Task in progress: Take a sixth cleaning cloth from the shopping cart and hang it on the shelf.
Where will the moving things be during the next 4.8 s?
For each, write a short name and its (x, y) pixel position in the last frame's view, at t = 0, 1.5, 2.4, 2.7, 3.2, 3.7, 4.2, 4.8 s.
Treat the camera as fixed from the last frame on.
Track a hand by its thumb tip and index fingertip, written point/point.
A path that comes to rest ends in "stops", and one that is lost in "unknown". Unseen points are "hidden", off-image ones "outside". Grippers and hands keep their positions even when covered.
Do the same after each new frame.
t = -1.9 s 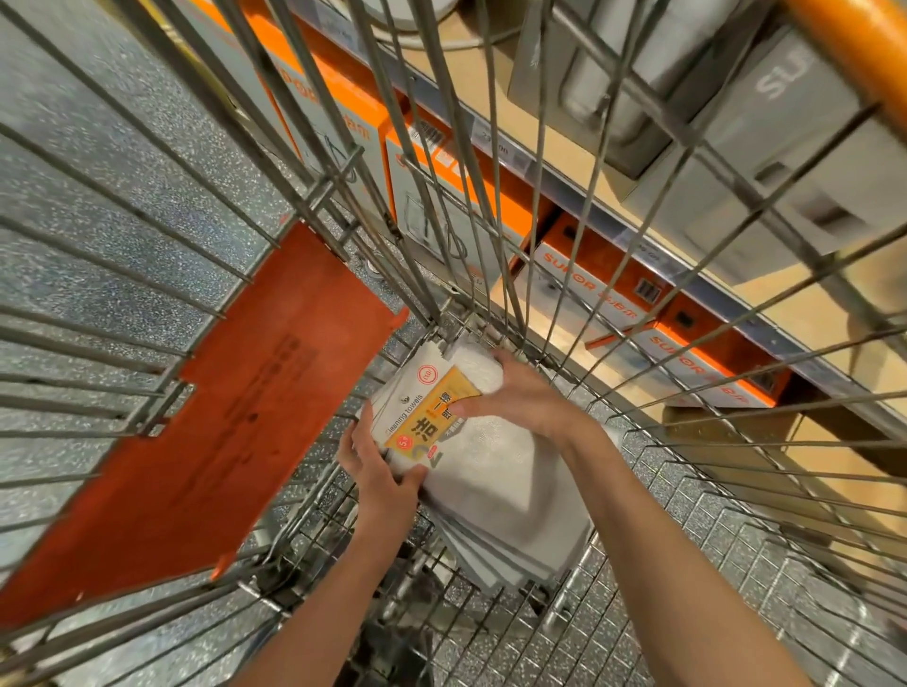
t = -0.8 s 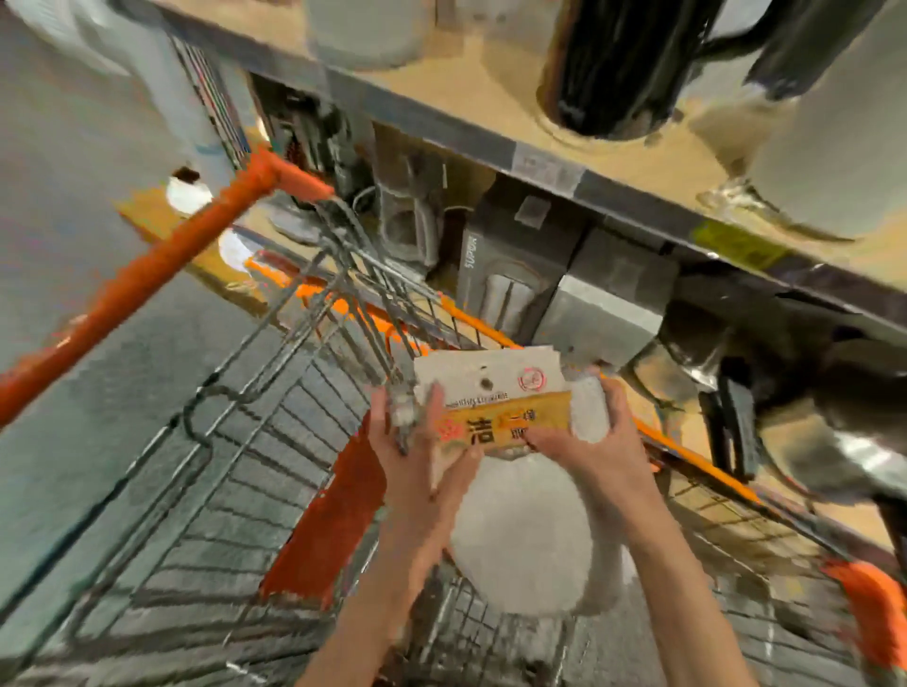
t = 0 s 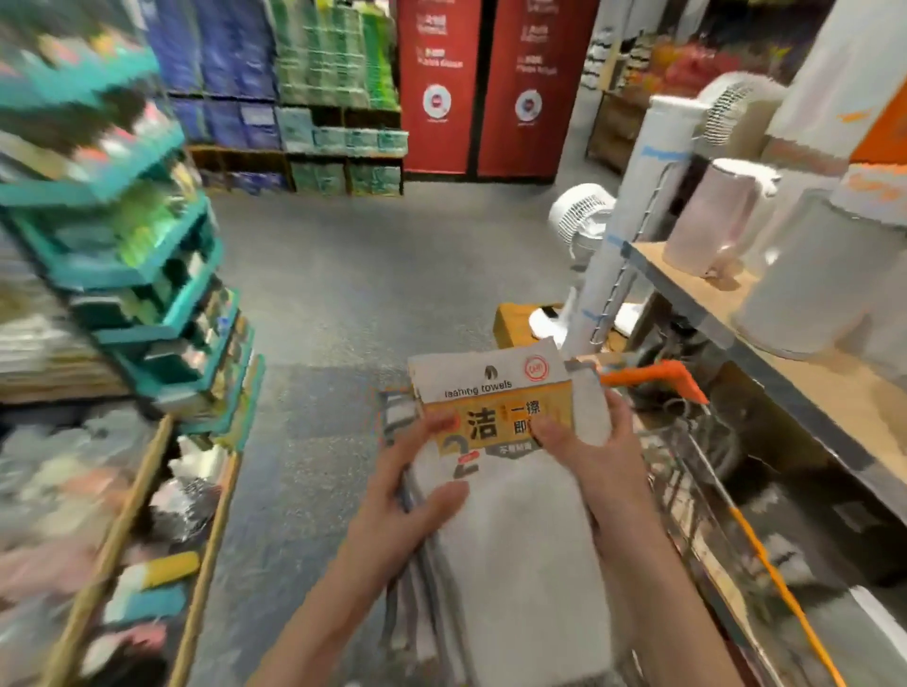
stack of white cleaning cloths: (489, 538) outside outside outside outside outside outside outside
white cleaning cloth with yellow label: (517, 517) outside outside outside outside outside outside outside
left hand: (465, 500)/(456, 419) outside outside outside outside outside outside outside
right hand: (531, 420)/(591, 379) outside outside outside outside outside outside outside

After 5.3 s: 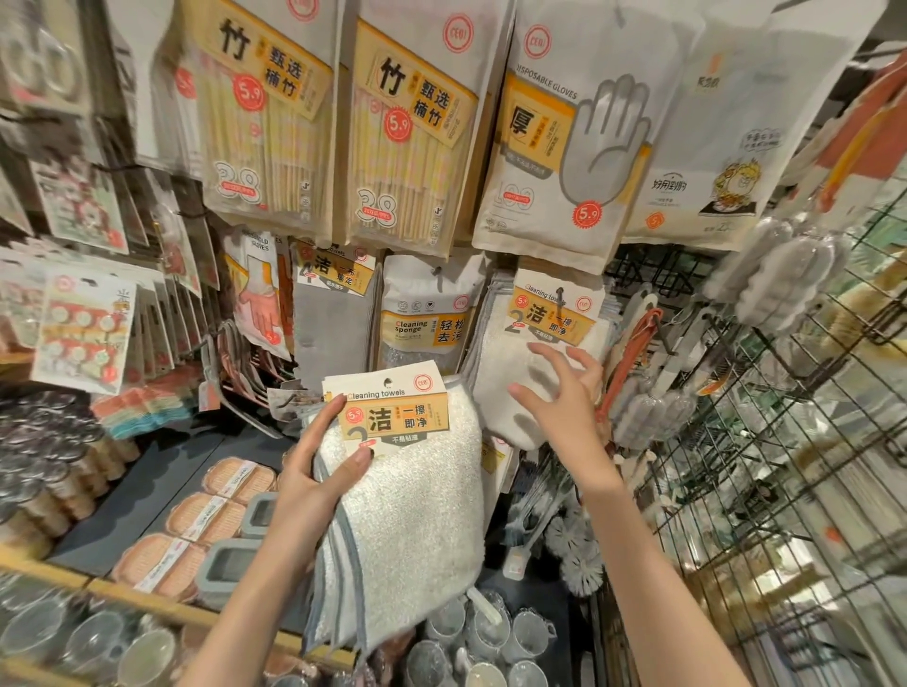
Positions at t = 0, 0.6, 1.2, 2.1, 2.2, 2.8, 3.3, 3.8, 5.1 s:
stack of white cleaning cloths: (400, 507) (411, 518) (399, 534) (377, 526) (381, 523) (419, 491) (419, 492) (412, 493) (425, 531)
white cleaning cloth with yellow label: (408, 500) (407, 513) (407, 522) (464, 482) (473, 475) (542, 395) (541, 360) (541, 361) (538, 368)
white cleaning cloth with yellow label: hidden hidden hidden hidden hidden (424, 486) (423, 484) (417, 487) (432, 524)
left hand: (377, 451)/(345, 391) (387, 457)/(355, 396) (393, 471)/(370, 425) (385, 459)/(362, 421) (385, 458)/(364, 420) (393, 443)/(376, 404) (391, 445)/(374, 407) (391, 447)/(361, 408) (402, 480)/(372, 424)
right hand: (509, 387)/(521, 348) (434, 425)/(453, 365) (450, 435)/(468, 413) (507, 404)/(529, 393) (515, 398)/(536, 387) (581, 339)/(606, 330) (572, 322)/(599, 319) (572, 325)/(598, 315) (454, 442)/(476, 407)

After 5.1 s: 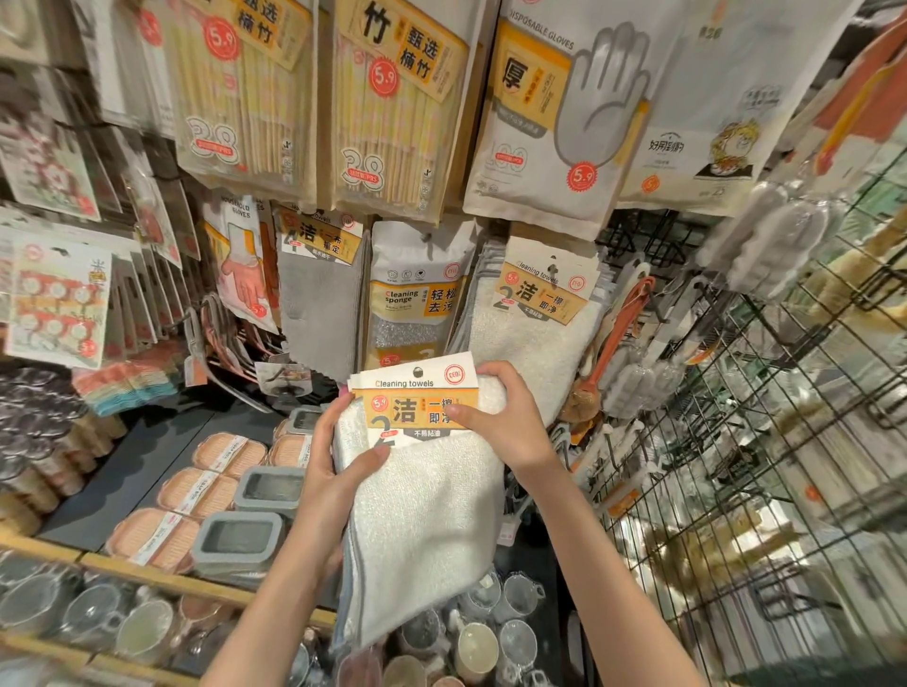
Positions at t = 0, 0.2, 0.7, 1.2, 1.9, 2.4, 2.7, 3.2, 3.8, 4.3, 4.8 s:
stack of white cleaning cloths: (418, 496) (405, 506) (365, 515) (384, 490) (403, 461) (401, 456) (402, 456) (401, 463) (407, 475) (398, 487) (370, 481)
white cleaning cloth with yellow label: (425, 489) (431, 490) (455, 466) (491, 425) (530, 351) (536, 324) stops
white cleaning cloth with yellow label: hidden hidden hidden hidden (411, 450) (408, 445) (409, 445) (405, 454) (410, 470) (414, 480) (469, 428)
left hand: (395, 447)/(362, 392) (397, 445)/(358, 387) (387, 438)/(361, 386) (386, 425)/(359, 380) (383, 409)/(357, 362) (379, 404)/(345, 359) (374, 406)/(346, 358) (371, 417)/(346, 366) (380, 426)/(345, 371) (380, 431)/(356, 387) (380, 423)/(360, 378)
right hand: (446, 410)/(468, 375) (457, 412)/(483, 384) (484, 392)/(514, 368) (533, 365)/(552, 341) (571, 309)/(597, 292) (571, 295)/(593, 281) (571, 293)/(597, 282) (536, 325)/(566, 299) (437, 401)/(457, 353) (452, 408)/(470, 397) (515, 366)/(529, 354)

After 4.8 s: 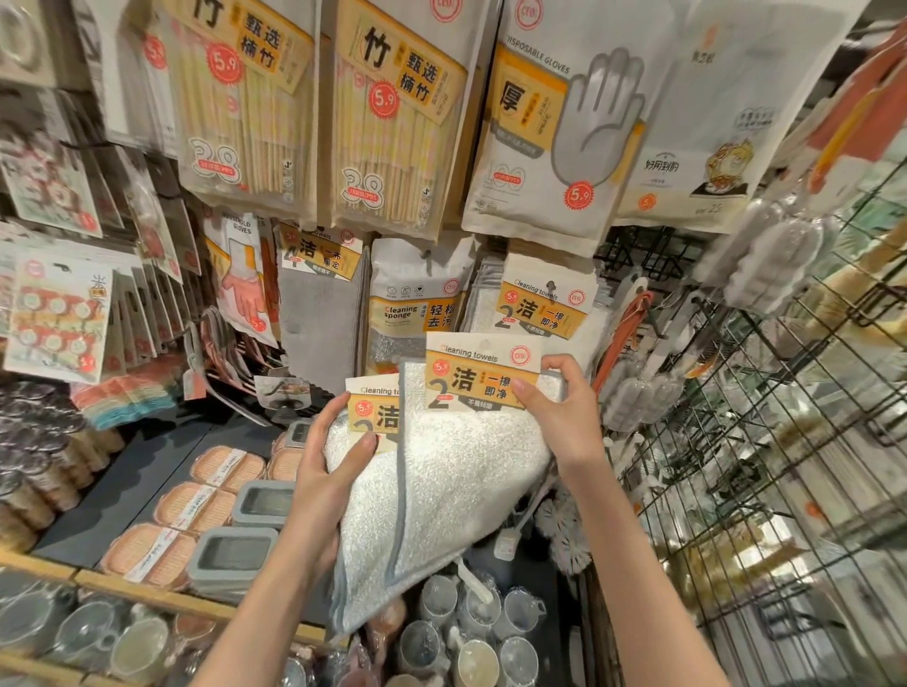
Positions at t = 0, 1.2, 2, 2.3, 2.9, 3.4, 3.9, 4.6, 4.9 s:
stack of white cleaning cloths: (368, 499) (402, 467) (404, 474) (407, 478) (409, 485) (402, 486) (364, 477) (397, 466) (404, 455)
white cleaning cloth with yellow label: (468, 448) (529, 356) (535, 355) (532, 346) (532, 346) (532, 346) (532, 346) hidden hidden
white cleaning cloth with yellow label: hidden (406, 464) (408, 470) (411, 475) (415, 482) (425, 477) (439, 449) (508, 398) (524, 385)
left hand: (379, 439)/(359, 395) (371, 421)/(351, 377) (377, 432)/(353, 381) (380, 436)/(358, 387) (385, 445)/(366, 398) (391, 434)/(368, 391) (370, 410)/(369, 382) (365, 408)/(363, 379) (363, 400)/(361, 372)
right hand: (513, 382)/(528, 370) (563, 311)/(586, 308) (565, 322)/(594, 310) (548, 348)/(570, 328) (448, 414)/(462, 378) (463, 411)/(486, 397) (483, 389)/(511, 376) (552, 344)/(577, 331) (569, 328)/(596, 318)

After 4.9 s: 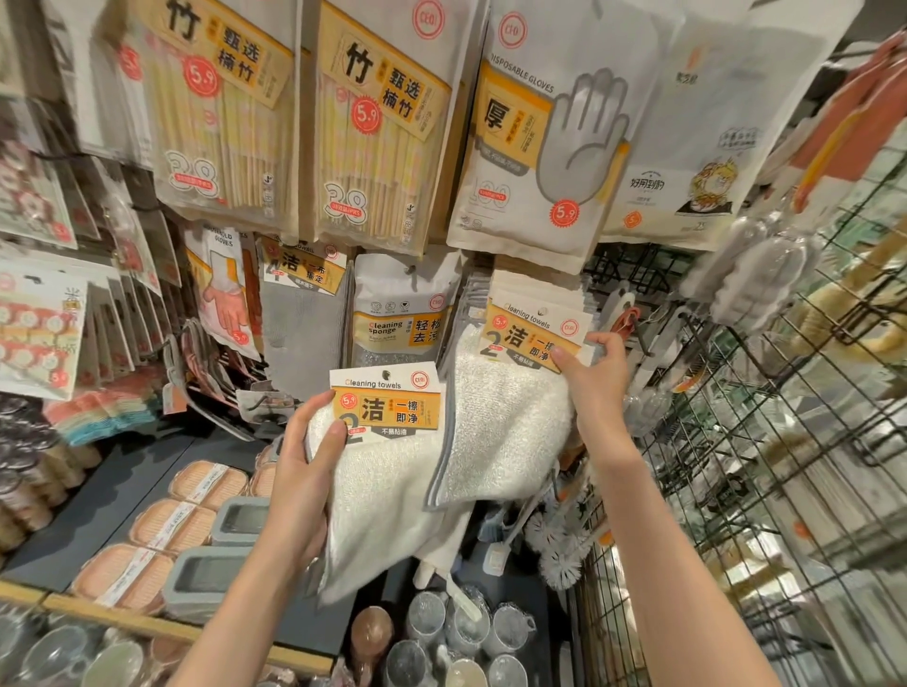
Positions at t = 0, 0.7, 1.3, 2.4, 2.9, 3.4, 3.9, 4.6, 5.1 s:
stack of white cleaning cloths: (385, 479) (365, 485) (369, 486) (380, 484) (393, 488) (388, 502) (364, 503) (354, 496) (355, 486)
white cleaning cloth with yellow label: (510, 404) (508, 405) (521, 379) stops
white cleaning cloth with yellow label: (388, 476) (368, 482) (372, 483) (382, 481) (396, 488) (392, 503) (394, 505) (412, 493) (439, 470)
left hand: (345, 422)/(342, 393) (319, 433)/(317, 402) (321, 432)/(318, 401) (337, 440)/(329, 401) (354, 447)/(341, 406) (354, 459)/(323, 411) (357, 461)/(323, 412) (378, 445)/(356, 411) (358, 433)/(356, 407)
right hand: (556, 346)/(583, 336) (551, 352)/(578, 335) (564, 344)/(590, 329) (543, 341)/(556, 319) (481, 394)/(492, 373) (429, 442)/(446, 400) (430, 446)/(460, 424) (460, 433)/(487, 417) (489, 415)/(518, 397)

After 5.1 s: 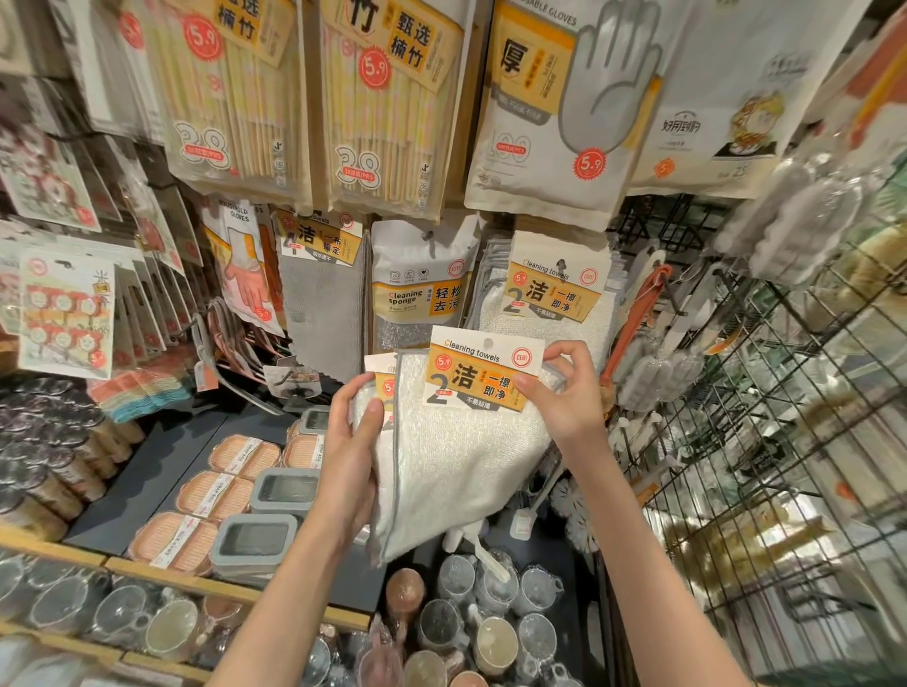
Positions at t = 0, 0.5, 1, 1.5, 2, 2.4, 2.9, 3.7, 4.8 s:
stack of white cleaning cloths: (383, 453) (403, 449) (408, 439) (403, 433) (402, 434) (411, 441) (415, 454) (393, 457) (404, 444)
white cleaning cloth with yellow label: (465, 436) (518, 382) (533, 355) (533, 349) (540, 334) (540, 335) (543, 339) (543, 339) hidden
white cleaning cloth with yellow label: hidden (406, 446) (411, 439) (406, 433) (406, 434) (415, 441) (420, 454) (438, 465) (530, 368)
left hand: (383, 401)/(380, 376) (367, 394)/(363, 371) (361, 387)/(370, 372) (351, 387)/(359, 372) (361, 403)/(349, 374) (368, 410)/(352, 372) (378, 415)/(352, 375) (398, 421)/(361, 380) (378, 404)/(363, 366)
right hand: (514, 380)/(544, 362) (567, 331)/(602, 306) (583, 300)/(619, 274) (578, 299)/(579, 284) (574, 296)/(577, 277) (565, 313)/(579, 280) (532, 353)/(546, 313) (469, 418)/(489, 374) (587, 314)/(616, 277)

